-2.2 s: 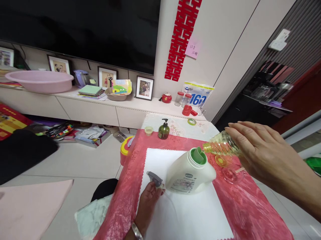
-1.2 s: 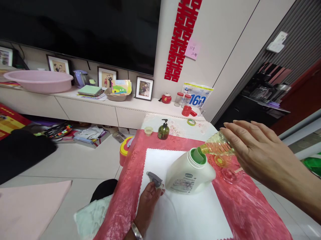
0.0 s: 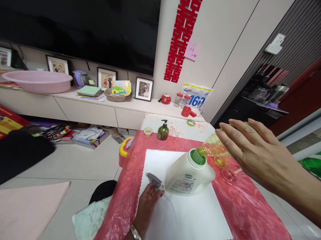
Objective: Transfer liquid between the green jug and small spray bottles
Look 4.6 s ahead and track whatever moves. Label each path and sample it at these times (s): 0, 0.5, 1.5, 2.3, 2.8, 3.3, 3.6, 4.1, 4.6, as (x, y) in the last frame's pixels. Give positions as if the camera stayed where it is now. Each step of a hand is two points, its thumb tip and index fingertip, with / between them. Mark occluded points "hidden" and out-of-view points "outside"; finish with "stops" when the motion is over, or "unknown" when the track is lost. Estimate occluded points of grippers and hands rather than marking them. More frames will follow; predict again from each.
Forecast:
yellow ribbed spray bottle: (216, 145) (215, 146) (199, 236) (187, 229) (187, 230) (183, 228) (182, 228) stops
grey spray head with pale green trigger: (155, 181) (155, 181) (145, 179) (161, 189) (165, 195) (165, 195) (166, 193) (165, 192) (164, 199)
left hand: (160, 188)/(160, 184) (161, 189)/(160, 184) (151, 186)/(151, 180) (169, 204)/(167, 192) (173, 213)/(172, 197) (174, 210)/(172, 199) (173, 209)/(168, 195) (173, 208)/(167, 196) (174, 214)/(168, 197)
right hand: (238, 145)/(220, 133) (237, 147)/(220, 135) outside/(199, 213) outside/(189, 206) outside/(186, 205) outside/(183, 204) (177, 239)/(182, 205) stops

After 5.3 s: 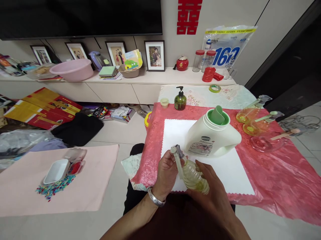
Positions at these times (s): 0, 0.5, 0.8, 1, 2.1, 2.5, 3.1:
yellow ribbed spray bottle: (195, 177) (193, 178) (191, 177) (192, 176) (191, 176) (188, 176) (187, 177)
grey spray head with pale green trigger: (178, 153) (177, 151) (176, 150) (179, 146) (177, 147) (173, 147) (175, 153)
right hand: (191, 186)/(195, 161) (188, 187)/(191, 161) (186, 188)/(190, 161) (187, 186)/(191, 161) (185, 183)/(191, 159) (182, 186)/(187, 158) (183, 186)/(186, 159)

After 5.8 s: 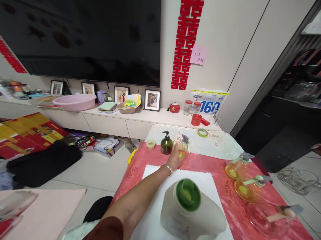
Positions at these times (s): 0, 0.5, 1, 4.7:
pink translucent spray bottle: (264, 219) (264, 219) (270, 221) outside
grey spray head with pink trigger: (288, 212) (288, 212) (288, 212) (147, 200)
left hand: (184, 157)/(180, 143) (155, 194)/(157, 184) outside/(151, 222) (141, 225)/(146, 214)

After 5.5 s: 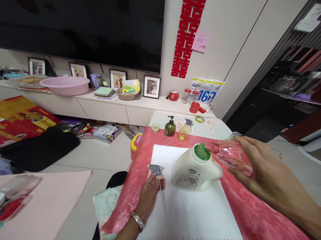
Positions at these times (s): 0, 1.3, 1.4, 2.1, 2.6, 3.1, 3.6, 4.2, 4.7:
pink translucent spray bottle: (232, 155) (228, 149) (228, 149) (228, 148) (228, 147) (230, 146) (231, 145) stops
right hand: (233, 163)/(234, 140) (240, 157)/(232, 136) (241, 157)/(232, 136) (244, 156)/(232, 134) (243, 155)/(231, 132) (243, 152)/(233, 131) (242, 151)/(233, 130) (244, 151)/(234, 129) (243, 149)/(234, 127)

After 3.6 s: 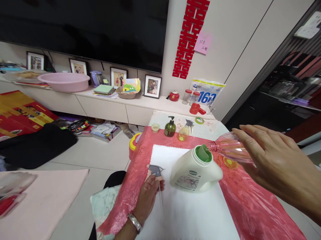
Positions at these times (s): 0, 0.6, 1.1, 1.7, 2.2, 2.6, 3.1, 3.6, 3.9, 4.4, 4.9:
pink translucent spray bottle: (233, 147) (234, 147) (233, 146) (233, 145) (232, 145) (230, 144) (228, 144) (227, 143) (225, 142) stops
right hand: (244, 154)/(235, 132) (246, 154)/(237, 132) (245, 152)/(236, 130) (246, 152)/(235, 131) (246, 150)/(235, 130) (246, 150)/(234, 129) (245, 150)/(232, 129) (244, 147)/(229, 128) (244, 147)/(228, 128) (246, 148)/(228, 130) (249, 148)/(228, 128)

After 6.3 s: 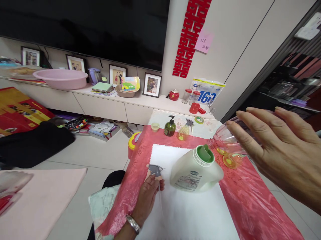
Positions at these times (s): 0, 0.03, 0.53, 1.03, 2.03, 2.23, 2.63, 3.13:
pink translucent spray bottle: (230, 139) (230, 139) (228, 147) (241, 217) (186, 217) (182, 215) (190, 220) (187, 218)
grey spray head with pink trigger: (155, 171) (155, 171) (156, 171) (152, 170) (154, 170) (158, 174) (137, 164) (137, 164)
left hand: (160, 178)/(160, 178) (160, 178)/(161, 178) (159, 179)/(160, 178) (157, 176)/(158, 175) (162, 180)/(161, 173) (166, 186)/(165, 178) (145, 172)/(145, 167) (145, 171)/(145, 167)
right hand: (256, 143)/(231, 123) (256, 143)/(231, 123) (242, 154)/(232, 132) (239, 236)/(237, 188) (186, 230)/(190, 194) (181, 227)/(186, 194) (191, 229)/(193, 199) (190, 229)/(190, 199)

